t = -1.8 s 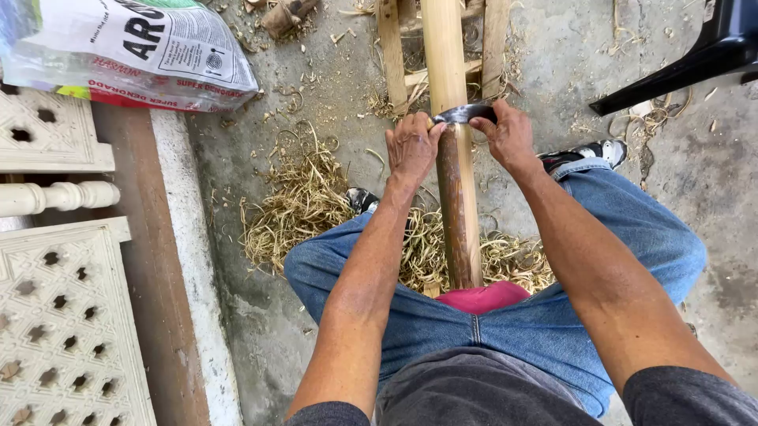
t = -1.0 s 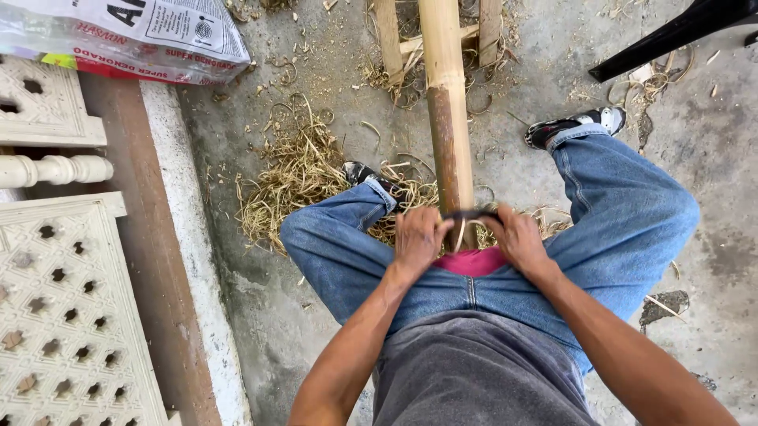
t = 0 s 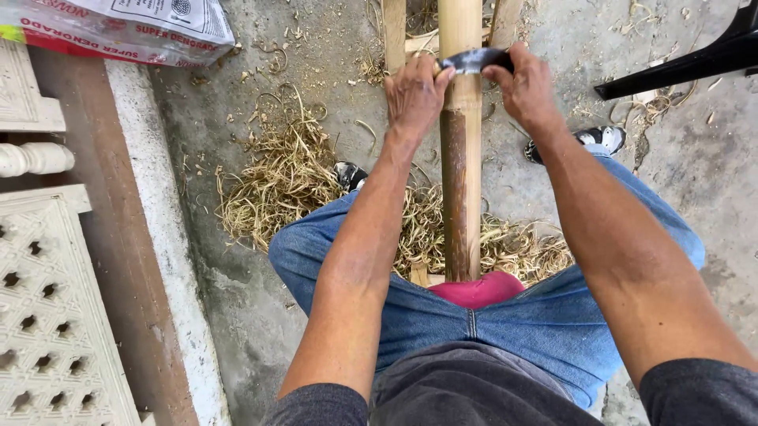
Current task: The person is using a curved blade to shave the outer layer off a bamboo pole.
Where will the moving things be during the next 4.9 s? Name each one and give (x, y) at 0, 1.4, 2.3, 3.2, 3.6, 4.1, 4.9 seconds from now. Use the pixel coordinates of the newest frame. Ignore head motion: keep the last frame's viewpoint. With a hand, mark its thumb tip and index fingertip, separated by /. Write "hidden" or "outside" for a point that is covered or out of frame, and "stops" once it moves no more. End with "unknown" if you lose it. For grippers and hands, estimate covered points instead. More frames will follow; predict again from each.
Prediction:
curved sickle blade: (473, 59) (471, 240) (466, 103) (470, 168) (453, 54) (464, 110) (467, 192)
left hand: (451, 69)/(434, 75) (454, 251)/(436, 250) (445, 114)/(430, 118) (455, 180)/(438, 178) (437, 63)/(421, 65) (445, 122)/(430, 122) (445, 197)/(430, 201)
right hand: (487, 70)/(499, 67) (485, 246)/(486, 242) (480, 110)/(499, 110) (487, 176)/(504, 178) (470, 61)/(492, 62) (478, 116)/(499, 112) (483, 199)/(492, 200)

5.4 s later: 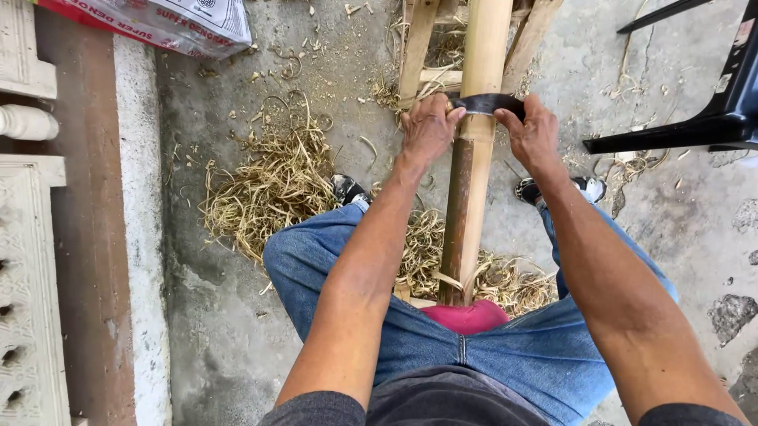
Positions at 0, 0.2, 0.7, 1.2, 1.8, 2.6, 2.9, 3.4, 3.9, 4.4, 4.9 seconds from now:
curved sickle blade: (484, 103) (485, 121) (473, 264) (473, 149) (474, 165) (471, 143) (476, 116) (466, 212) (456, 255) (486, 100) (478, 150)
left hand: (464, 110)/(447, 102) (463, 128)/(447, 128) (454, 269)/(440, 262) (451, 152)/(436, 149) (451, 168)/(437, 167) (451, 146)/(436, 146) (454, 125)/(439, 124) (447, 215)/(434, 211) (434, 262)/(419, 265) (465, 109)/(448, 111) (460, 156)/(444, 158)
right hand: (495, 112)/(520, 117) (496, 130)/(521, 133) (487, 275)/(504, 285) (489, 154)/(500, 158) (487, 171)/(508, 178) (486, 148)/(500, 149) (489, 120)/(512, 127) (477, 217)/(500, 226) (469, 267)/(484, 274) (499, 110)/(516, 113) (492, 153)/(513, 156)

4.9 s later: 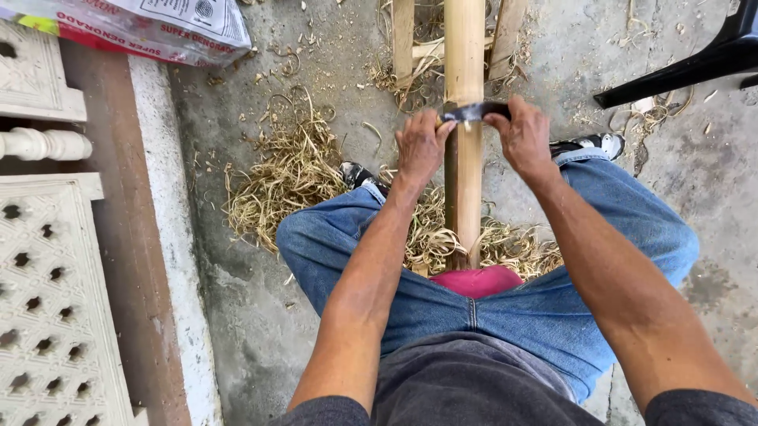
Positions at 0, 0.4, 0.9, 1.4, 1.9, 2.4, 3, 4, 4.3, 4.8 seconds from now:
curved sickle blade: (471, 111) (477, 189) (489, 146) (497, 87) (495, 248) (341, 153) (325, 146) (288, 144) (275, 144) (304, 154)
handful of bamboo shavings: (448, 243) (448, 243) (448, 243) (448, 243) (448, 243) (468, 247) (466, 239) (352, 189) hidden hidden
left hand: (454, 120)/(439, 125) (460, 201)/(445, 201) (470, 154)/(452, 159) (477, 98)/(458, 97) (477, 257)/(463, 254) (326, 216)/(334, 226) (310, 205)/(327, 218) (285, 208)/(306, 215) (277, 210)/(298, 216) (294, 214)/(310, 228)
right hand: (485, 113)/(507, 113) (493, 194)/(511, 200) (507, 151)/(513, 154) (510, 97)/(526, 95) (510, 254)/(521, 253) (489, 285)/(495, 251) (470, 259)/(468, 260) (393, 278)/(374, 228) (460, 204)/(503, 182) (454, 228)/(479, 209)

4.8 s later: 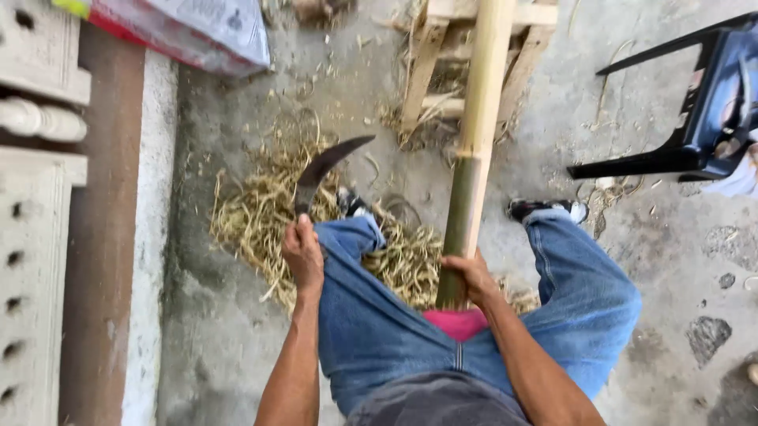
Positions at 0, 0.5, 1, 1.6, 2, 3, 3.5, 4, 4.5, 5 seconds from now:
curved sickle blade: (321, 164) (320, 160) (333, 159) (487, 159) (488, 106) (490, 187) (472, 285) (485, 173) (485, 147) (484, 214)
left hand: (301, 218)/(311, 235) (301, 211)/(310, 226) (312, 209)/(319, 226) (443, 171)/(429, 178) (468, 110)/(451, 114) (474, 193)/(456, 191) (460, 284)/(440, 287) (464, 179)/(448, 183) (464, 152)/(449, 153) (463, 217)/(449, 214)
right hand: (443, 256)/(464, 243) (438, 252)/(451, 244) (439, 250)/(475, 245) (544, 206)/(557, 204) (496, 118)/(506, 116) (492, 196)/(506, 202) (480, 292)/(493, 294) (495, 178)/(495, 173) (496, 157)/(505, 159) (491, 221)/(504, 228)

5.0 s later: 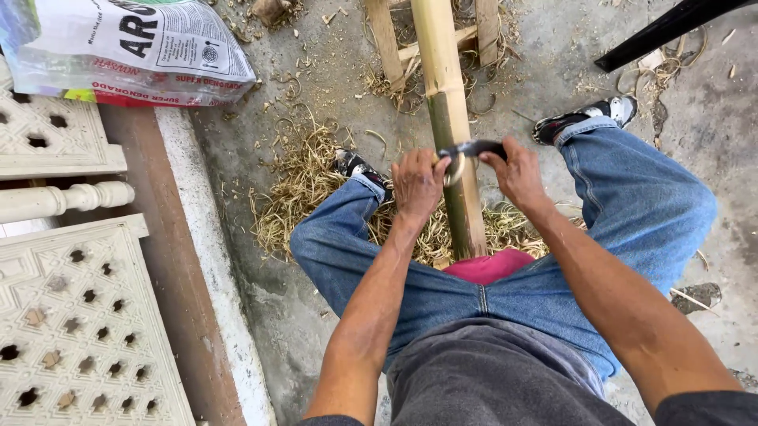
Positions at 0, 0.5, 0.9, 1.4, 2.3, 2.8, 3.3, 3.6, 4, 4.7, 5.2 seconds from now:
curved sickle blade: (471, 148) (472, 224) (449, 58) (451, 94) (457, 157) (448, 66) (450, 95) (450, 153) (459, 201) (445, 86) (458, 214)
left hand: (448, 159)/(433, 160) (456, 233)/(440, 236) (427, 69)/(413, 74) (431, 107)/(415, 110) (437, 167)/(426, 176) (428, 81)/(416, 87) (430, 110)/(416, 111) (433, 165)/(423, 174) (440, 208)/(429, 212) (425, 103)/(413, 104) (440, 223)/(429, 221)
right hand: (482, 153)/(501, 155) (490, 232)/(501, 238) (464, 64)/(476, 62) (466, 98)/(480, 96) (472, 159)/(487, 163) (463, 70)/(482, 68) (464, 100)/(486, 95) (469, 154)/(483, 148) (478, 205)/(494, 209) (456, 86)/(481, 83) (470, 220)/(490, 221)

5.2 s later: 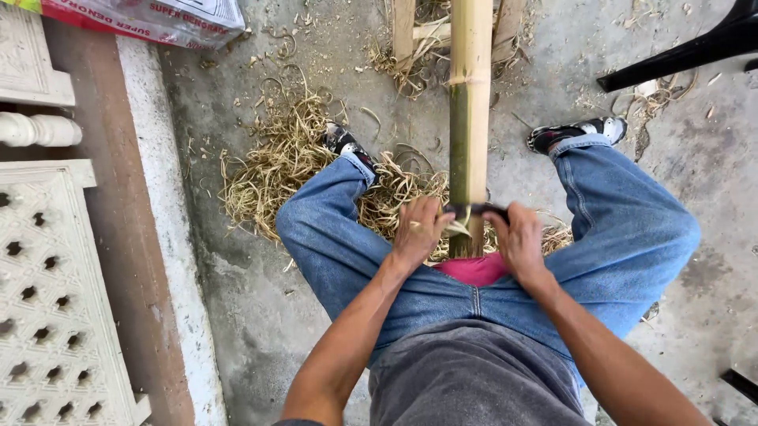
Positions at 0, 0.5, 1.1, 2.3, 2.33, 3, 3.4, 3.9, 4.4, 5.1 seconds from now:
curved sickle blade: (473, 209) (477, 92) (486, 122) (477, 52) (477, 57) (475, 186) (465, 184) (477, 60) (479, 190) (390, 143)
bamboo pole: (469, 86) (469, 86) (469, 86) (469, 86) (469, 86) (469, 86) (469, 86) (469, 86) (469, 86) (487, 88)
left hand: (455, 216)/(441, 213) (455, 107)/(448, 110) (463, 129)/(447, 131) (454, 64)/(442, 70) (454, 68)/(441, 72) (452, 193)/(439, 193) (445, 188)/(433, 189) (457, 68)/(442, 74) (457, 196)/(444, 193) (387, 201)/(396, 213)
right hand: (485, 217)/(502, 221) (491, 92)/(501, 96) (494, 126)/(516, 127) (494, 50)/(511, 54) (492, 57)/(511, 60) (485, 192)/(504, 198) (481, 188)/(489, 193) (493, 65)/(511, 65) (493, 198)/(509, 203) (460, 204)/(493, 203)

